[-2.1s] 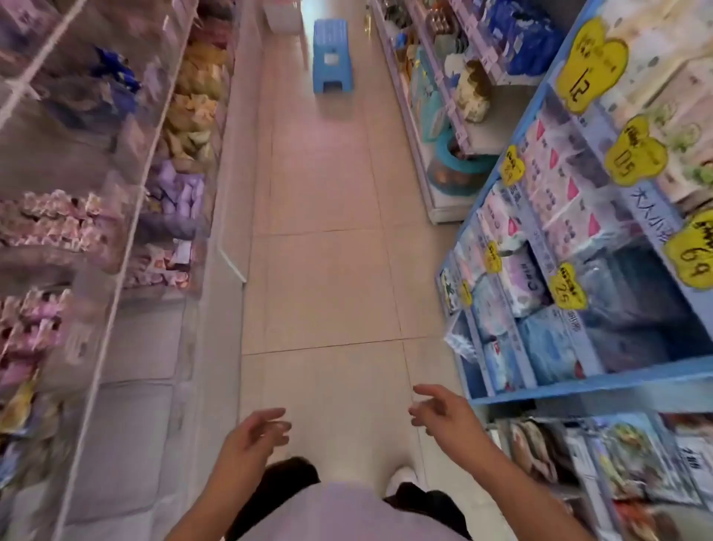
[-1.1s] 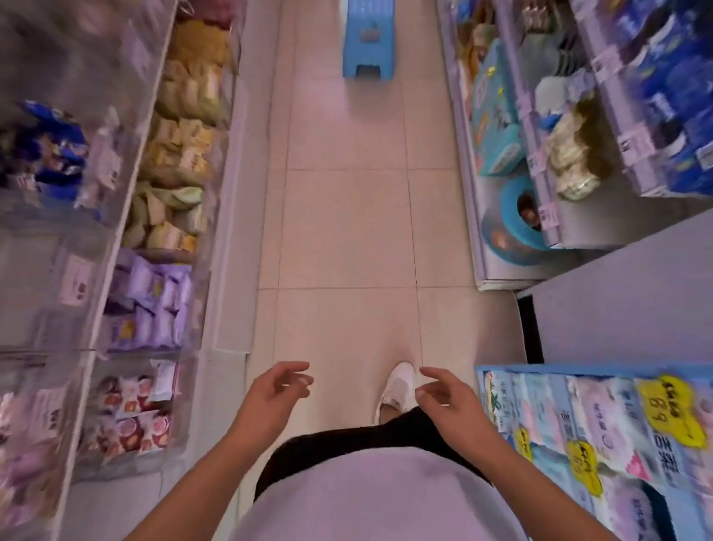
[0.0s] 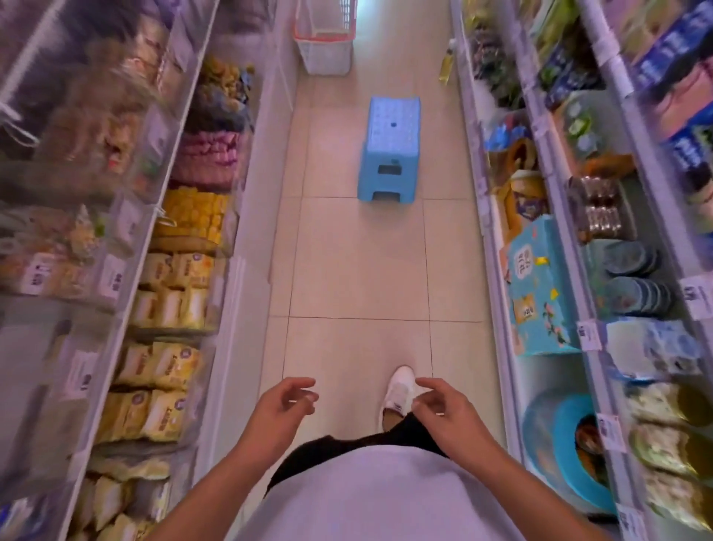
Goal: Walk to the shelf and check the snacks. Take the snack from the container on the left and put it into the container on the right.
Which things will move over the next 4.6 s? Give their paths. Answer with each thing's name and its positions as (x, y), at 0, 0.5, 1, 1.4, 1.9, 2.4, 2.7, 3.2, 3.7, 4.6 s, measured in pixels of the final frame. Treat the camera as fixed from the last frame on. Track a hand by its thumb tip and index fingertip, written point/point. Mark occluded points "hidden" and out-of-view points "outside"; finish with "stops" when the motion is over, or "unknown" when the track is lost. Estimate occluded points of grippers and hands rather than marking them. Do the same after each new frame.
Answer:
left hand: (311, 397)/(316, 385) (319, 215)/(321, 208) (292, 111)/(296, 104) (281, 41)/(281, 39) (239, 33)/(237, 25) (249, 52)/(237, 59) (254, 90)/(238, 91) (253, 81)/(234, 78) (249, 89)/(242, 88) (234, 75)/(230, 75)
right hand: (415, 405)/(413, 383) (398, 218)/(395, 209) (355, 101)/(353, 96) (342, 38)/(337, 36) outside/(262, 5) (256, 28)/(244, 38) (257, 81)/(238, 82) (259, 79)/(246, 81) (255, 87)/(247, 86) (231, 70)/(229, 71)

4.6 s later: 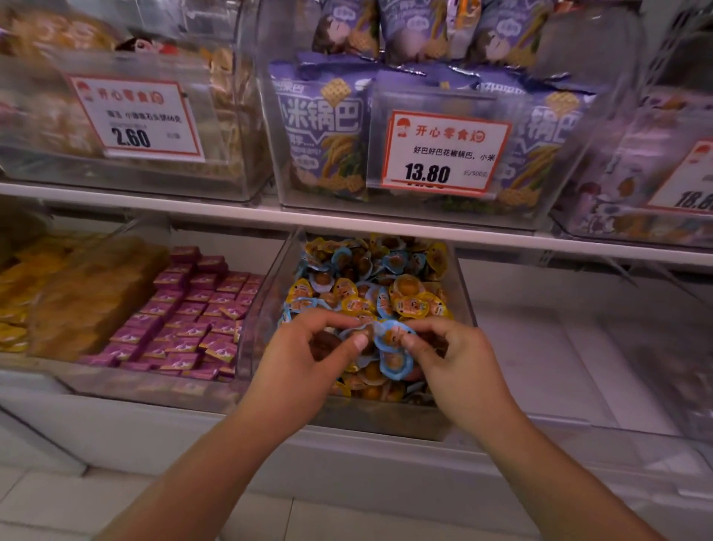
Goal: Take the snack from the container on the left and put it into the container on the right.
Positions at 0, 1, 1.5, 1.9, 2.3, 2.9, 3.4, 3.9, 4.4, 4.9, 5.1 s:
pair of blue-wrapped egg snacks: (388, 346) (446, 332) (554, 403) stops
left hand: (362, 337)/(360, 327) (430, 364)/(418, 281) (393, 336)/(391, 290) (354, 323)/(368, 311) (371, 351)/(359, 330) (359, 313)/(363, 288) (391, 338)/(398, 329) (367, 357)/(394, 323) (374, 349)/(389, 329) (388, 356)/(384, 337) (381, 312)/(384, 306)
right hand: (400, 334)/(395, 329) (435, 306)/(440, 284) (508, 317)/(499, 300) (375, 382)/(394, 349) (403, 374)/(398, 348) (397, 361)/(390, 327) (411, 358)/(395, 310) (406, 376)/(393, 323) (435, 314)/(428, 280) (434, 317)/(427, 303) (447, 308)/(434, 296)

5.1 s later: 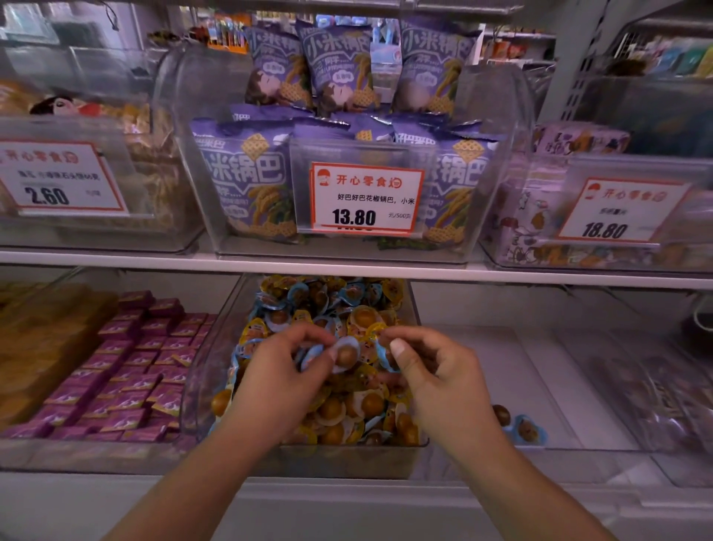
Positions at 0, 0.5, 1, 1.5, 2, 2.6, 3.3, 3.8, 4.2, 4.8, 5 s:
bunch of blue-wrapped egg snacks: (388, 355) (449, 371) (511, 368) hidden hidden hidden hidden (463, 391) hidden hidden hidden
bunch of blue-wrapped egg snacks: hidden hidden hidden hidden hidden (371, 330) (426, 352) (500, 418) hidden hidden hidden
left hand: (333, 350)/(335, 344) (463, 380)/(449, 317) (487, 369)/(474, 313) (371, 359)/(367, 332) (304, 360)/(308, 335) (303, 340)/(308, 313) (444, 356)/(434, 289) (337, 334)/(347, 320) (327, 348)/(322, 337) (286, 326)/(269, 331) (296, 330)/(296, 310)
right hand: (395, 341)/(382, 331) (456, 331)/(401, 337) (491, 346)/(494, 355) (424, 330)/(413, 305) (312, 320)/(318, 273) (342, 338)/(332, 283) (429, 320)/(414, 320) (505, 321)/(492, 328) (384, 329)/(372, 309) (307, 345)/(313, 314) (311, 343)/(302, 328)

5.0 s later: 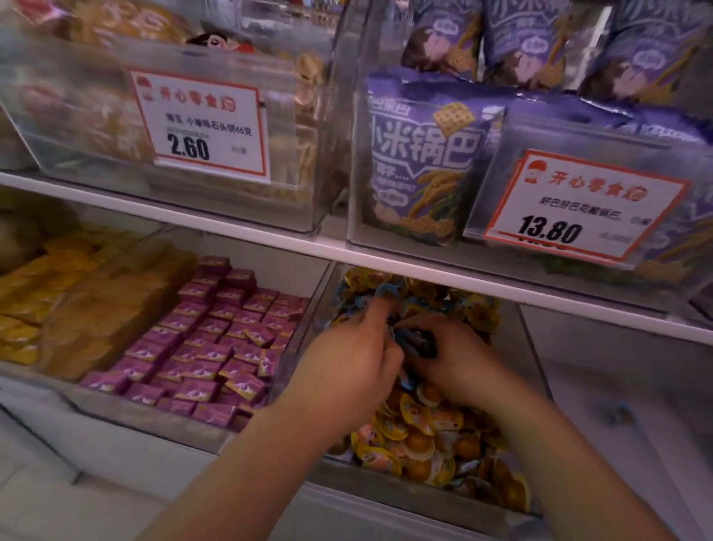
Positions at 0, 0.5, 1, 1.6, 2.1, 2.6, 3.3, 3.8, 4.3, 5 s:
bunch of blue-wrapped egg snacks: (412, 340) (468, 312) (616, 401) (656, 431) (586, 442) hidden hidden hidden hidden hidden
bunch of blue-wrapped egg snacks: hidden hidden hidden hidden hidden (443, 334) (455, 321) (530, 346) (661, 440) hidden
left hand: (398, 339)/(397, 315) (417, 344)/(405, 321) (648, 431)/(605, 390) (709, 444)/(690, 359) (410, 356)/(418, 329) (402, 332)/(397, 316) (402, 321)/(393, 312) (505, 321)/(500, 319) (624, 390)/(626, 379) (338, 346)/(365, 336)
right hand: (398, 351)/(388, 332) (453, 306)/(469, 288) (640, 358)/(610, 391) (642, 399)/(620, 384) (592, 349)/(572, 331) (438, 349)/(440, 308) (452, 317)/(453, 310) (539, 338)/(520, 339) (645, 408)/(636, 412) (560, 387)/(545, 364)

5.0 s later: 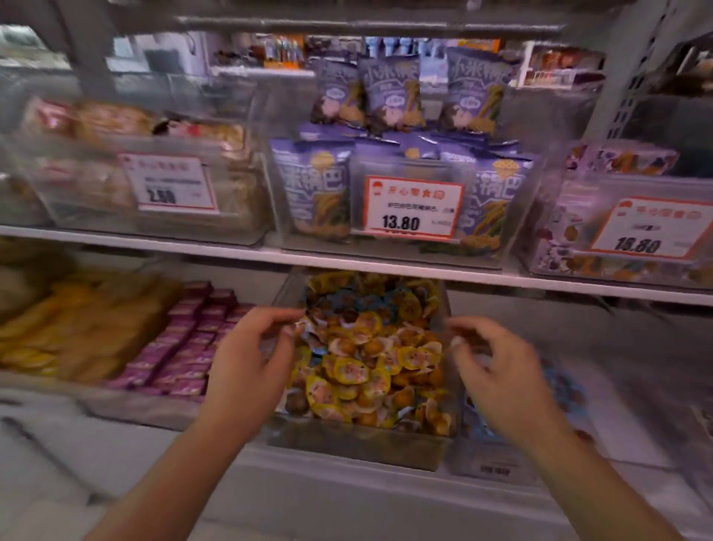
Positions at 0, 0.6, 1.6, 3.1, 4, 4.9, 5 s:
bunch of blue-wrapped egg snacks: hidden (320, 305) (396, 319) (517, 355) hidden hidden hidden
left hand: (288, 329)/(304, 317) (267, 319)/(281, 299) (380, 335)/(376, 319) (412, 341)/(421, 323) (352, 340)/(350, 340) (360, 333)/(367, 324) (362, 337)/(371, 327)
right hand: (454, 338)/(441, 323) (302, 324)/(305, 291) (401, 295)/(389, 297) (512, 323)/(503, 325) (396, 329)/(386, 303) (371, 327)/(370, 307) (369, 320)/(368, 301)

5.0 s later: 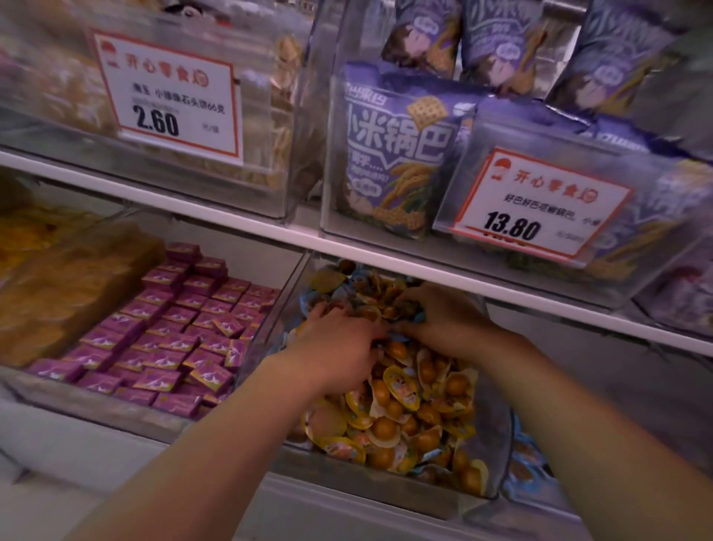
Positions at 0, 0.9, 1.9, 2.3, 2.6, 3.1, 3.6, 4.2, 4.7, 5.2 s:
bunch of blue-wrapped egg snacks: (408, 316) (431, 319) (510, 369) (553, 432) (553, 432) hidden hidden hidden hidden hidden
blue-wrapped egg snack: hidden hidden hidden (437, 354) (437, 354) (372, 335) hidden hidden hidden hidden
bunch of blue-wrapped egg snacks: hidden hidden hidden hidden hidden hidden hidden hidden (425, 345) (442, 344)
left hand: (382, 347)/(390, 334) (393, 355)/(398, 326) (450, 310)/(461, 322) (403, 375)/(394, 367) (385, 383)/(392, 363) (376, 347)/(393, 332) (359, 353)/(374, 352) (341, 335)/(356, 310) (392, 395)/(379, 360) (396, 377)/(373, 353)
right hand: (389, 325)/(389, 301) (424, 316)/(421, 299) (493, 346)/(481, 338) (558, 393)/(540, 390) (556, 355)/(539, 344) (420, 375)/(412, 346) (411, 390)/(393, 372) (389, 396)/(382, 360) (411, 351)/(414, 322) (432, 353)/(437, 317)

